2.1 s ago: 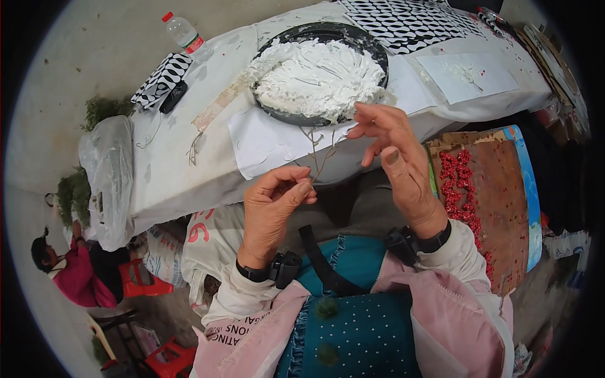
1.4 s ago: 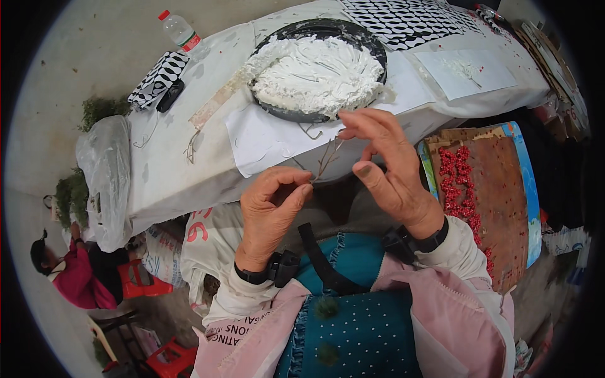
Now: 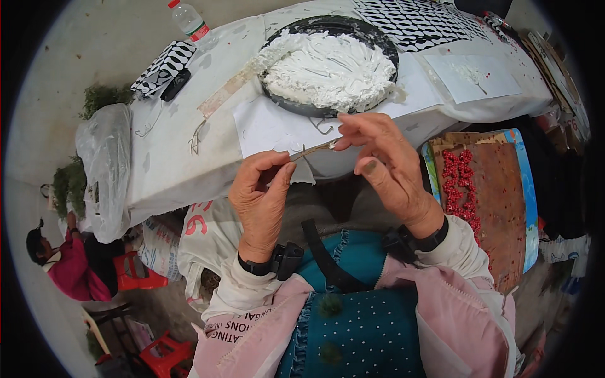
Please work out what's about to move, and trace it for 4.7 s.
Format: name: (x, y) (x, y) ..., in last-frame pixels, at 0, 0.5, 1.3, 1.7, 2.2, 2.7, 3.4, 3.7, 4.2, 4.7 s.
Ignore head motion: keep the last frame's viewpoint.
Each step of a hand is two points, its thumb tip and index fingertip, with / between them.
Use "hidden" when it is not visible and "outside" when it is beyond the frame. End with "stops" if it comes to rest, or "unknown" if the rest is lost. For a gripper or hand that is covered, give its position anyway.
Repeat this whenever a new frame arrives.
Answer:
thin branched twig: (315, 149) (321, 157) (312, 145) (313, 146) (311, 144) (313, 143) (305, 142) (304, 141) (305, 140) (300, 138)
left hand: (290, 167)/(283, 156) (297, 171)/(293, 162) (302, 167)/(295, 156) (301, 168)/(294, 156) (301, 168)/(294, 155) (300, 167)/(295, 153) (297, 165)/(295, 154) (301, 168)/(299, 157) (303, 169)/(301, 159) (292, 164)/(293, 154)
right hand: (362, 164)/(346, 118) (370, 163)/(350, 117) (333, 198)/(324, 136) (328, 193)/(322, 135) (330, 195)/(321, 137) (326, 194)/(316, 140) (320, 197)/(310, 146) (319, 198)/(310, 148) (317, 200)/(309, 147) (326, 192)/(316, 140)

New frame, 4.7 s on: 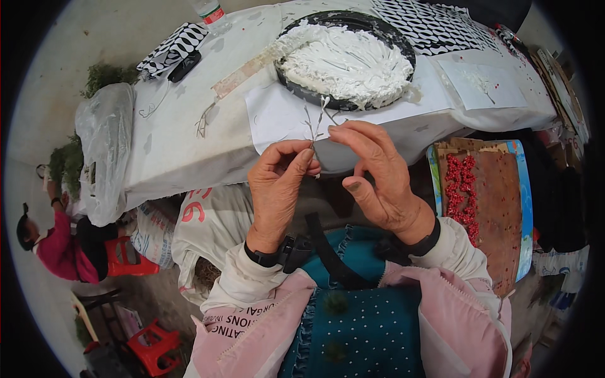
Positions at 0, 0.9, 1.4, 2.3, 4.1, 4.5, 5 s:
thin branched twig: (317, 128) (330, 129) (323, 124) (337, 134) (257, 104) (257, 104) (261, 100)
left hand: (307, 153)/(308, 143) (309, 152)/(313, 142) (300, 150)/(304, 141) (313, 157)/(318, 149) (243, 126)/(244, 119) stops
right hand: (347, 183)/(338, 129) (358, 172)/(361, 106) (407, 134)/(376, 95) (422, 112)/(379, 94) (470, 120)/(454, 110) (473, 120)/(459, 110) (466, 115)/(454, 110)

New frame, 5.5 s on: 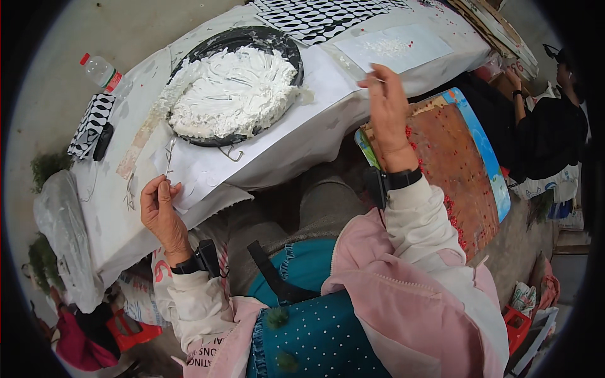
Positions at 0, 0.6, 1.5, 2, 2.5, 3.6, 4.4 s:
thin branched twig: (168, 158) (170, 157) (178, 157) (200, 154) hidden (206, 151) (216, 147)
left hand: (162, 185)/(162, 178) (165, 184)/(164, 178) (174, 184)/(170, 177) (190, 190)/(186, 181) unknown
right hand: (378, 79)/(382, 66) (333, 91)/(328, 71) (353, 110)/(344, 84) (357, 110)/(320, 95) (367, 104)/(314, 90) (239, 180)/(224, 172) (227, 172)/(226, 168)

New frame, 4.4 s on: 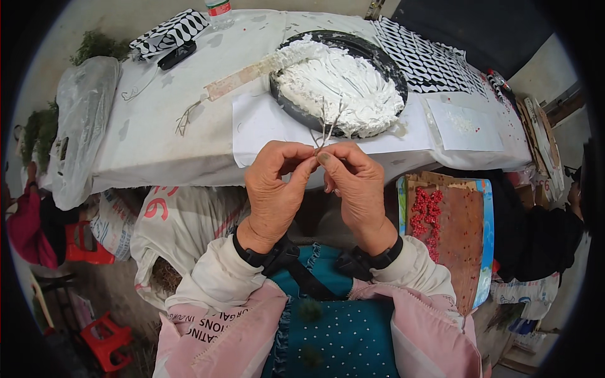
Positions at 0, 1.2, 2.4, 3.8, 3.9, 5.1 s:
thin branched twig: (325, 129) (379, 101) (382, 105) (362, 105) (359, 108) (367, 92)
left hand: (312, 160)/(307, 151) (222, 115)/(205, 99) (217, 118)/(206, 105) (210, 109)/(207, 111) (211, 110)/(208, 113) (213, 111)/(209, 117)
right hand: (323, 155)/(321, 151) (405, 117)/(403, 114) (408, 110)/(405, 106) (389, 115)/(388, 112) (382, 121)/(381, 118) (390, 103)/(393, 101)

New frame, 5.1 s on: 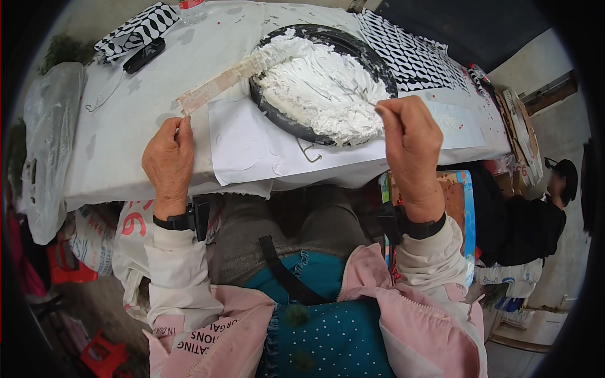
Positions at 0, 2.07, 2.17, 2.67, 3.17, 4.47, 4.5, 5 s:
thin branched twig: (361, 98) (347, 112) (346, 116) (350, 115) (348, 115) (389, 124) (393, 123) (455, 130)
left hand: (186, 120)/(182, 126) (186, 122)/(183, 127) (186, 122)/(183, 127) (187, 122)/(183, 127) (187, 121)/(183, 126) (184, 120)/(177, 135) (184, 119)/(178, 134) (176, 121)/(172, 133)
right hand: (385, 111)/(389, 110) (370, 115)/(381, 121) (375, 114)/(385, 120) (374, 112)/(382, 117) (367, 114)/(375, 118) (415, 126)/(418, 134) (420, 127)/(423, 135) (467, 136)/(468, 145)

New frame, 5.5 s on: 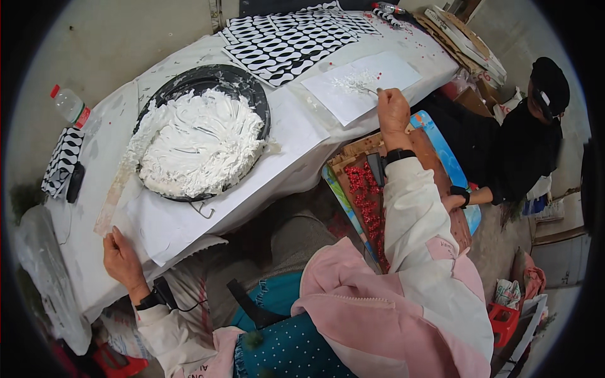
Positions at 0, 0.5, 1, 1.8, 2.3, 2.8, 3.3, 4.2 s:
thin branched twig: hidden hidden hidden (206, 252) (226, 176) (224, 155) (220, 157) (214, 157)
left hand: (114, 228)/(119, 239) (145, 257)/(161, 233) (194, 260)/(216, 233) (189, 253)/(206, 233) (126, 237)/(131, 231) (122, 221)/(122, 222) stops
right hand: (381, 91)/(386, 97) (258, 185)/(249, 177) (221, 274)/(209, 266) (227, 266)/(221, 266) (266, 181)/(262, 175) (257, 158)/(252, 156) (256, 157)/(251, 158) (245, 154)/(246, 155)

